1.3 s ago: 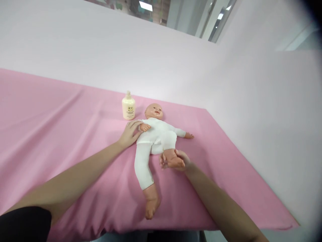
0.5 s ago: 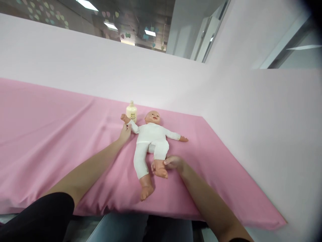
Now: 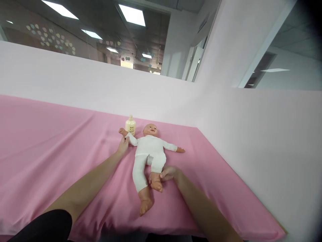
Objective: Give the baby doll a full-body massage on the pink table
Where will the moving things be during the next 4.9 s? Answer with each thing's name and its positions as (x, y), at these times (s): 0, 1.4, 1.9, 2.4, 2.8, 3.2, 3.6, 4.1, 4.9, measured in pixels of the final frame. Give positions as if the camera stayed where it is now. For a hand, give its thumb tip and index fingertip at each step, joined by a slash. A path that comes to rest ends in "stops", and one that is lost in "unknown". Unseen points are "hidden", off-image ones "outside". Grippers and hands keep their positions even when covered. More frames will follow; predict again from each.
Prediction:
right hand: (160, 178)/(153, 180) (162, 176)/(153, 179) (157, 167)/(155, 178) unknown

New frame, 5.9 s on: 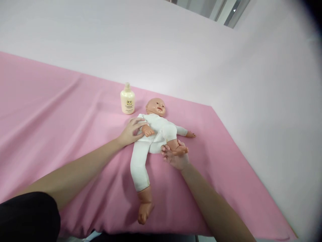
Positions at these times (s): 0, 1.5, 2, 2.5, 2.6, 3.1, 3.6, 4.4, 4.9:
left hand: (144, 133)/(148, 124) (145, 132)/(149, 125) (131, 116)/(131, 113) (126, 114)/(127, 114) (124, 113)/(127, 114) (126, 114)/(128, 112) (141, 126)/(141, 118) (138, 123)/(139, 116) (122, 113)/(121, 110)
right hand: (178, 138)/(171, 148) (177, 140)/(170, 148) (179, 153)/(167, 162) (182, 193)/(167, 195) (186, 193)/(170, 197) (187, 185)/(171, 191) (184, 149)/(174, 158) (181, 143)/(171, 153) (176, 190)/(162, 189)

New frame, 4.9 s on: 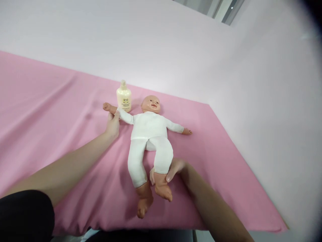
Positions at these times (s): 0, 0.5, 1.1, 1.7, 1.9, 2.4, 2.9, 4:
right hand: (171, 185)/(157, 185) (179, 149)/(167, 160) (171, 136)/(165, 147) (169, 136)/(163, 148) (168, 136)/(162, 147) (167, 136)/(161, 146) (171, 145)/(159, 155) (176, 144)/(165, 153)

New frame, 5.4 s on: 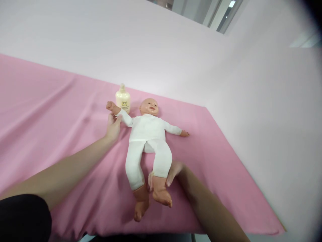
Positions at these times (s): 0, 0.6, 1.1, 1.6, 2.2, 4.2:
left hand: (121, 115)/(119, 114) (138, 129)/(143, 127) (125, 118)/(123, 113) (128, 120)/(126, 114) (136, 129)/(142, 126) (128, 142)/(132, 141)

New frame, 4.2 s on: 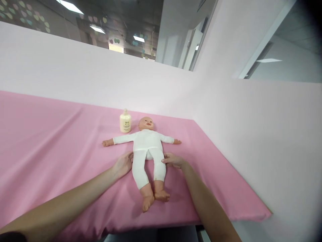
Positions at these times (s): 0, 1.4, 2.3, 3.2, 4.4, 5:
left hand: (134, 152)/(137, 151) (133, 173)/(141, 183) (136, 159)/(142, 170) (122, 153)/(126, 166) (127, 183)/(139, 186) (117, 190)/(132, 191)
right hand: (162, 160)/(158, 158) (170, 132)/(173, 127) (162, 136)/(165, 129) (162, 135)/(167, 128) (174, 135)/(181, 131) (169, 132)/(174, 128)

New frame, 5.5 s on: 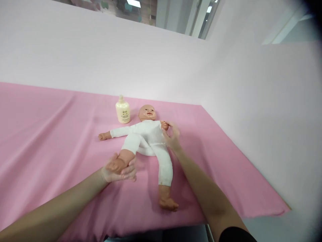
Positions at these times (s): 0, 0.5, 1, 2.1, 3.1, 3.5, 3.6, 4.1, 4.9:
right hand: (164, 129)/(165, 122) (156, 138)/(150, 133) (171, 125)/(174, 118) (158, 136)/(152, 132) (185, 123)/(189, 120) (164, 130)/(164, 123) (156, 138)/(152, 133) (174, 124)/(178, 117) (179, 120)/(183, 115)

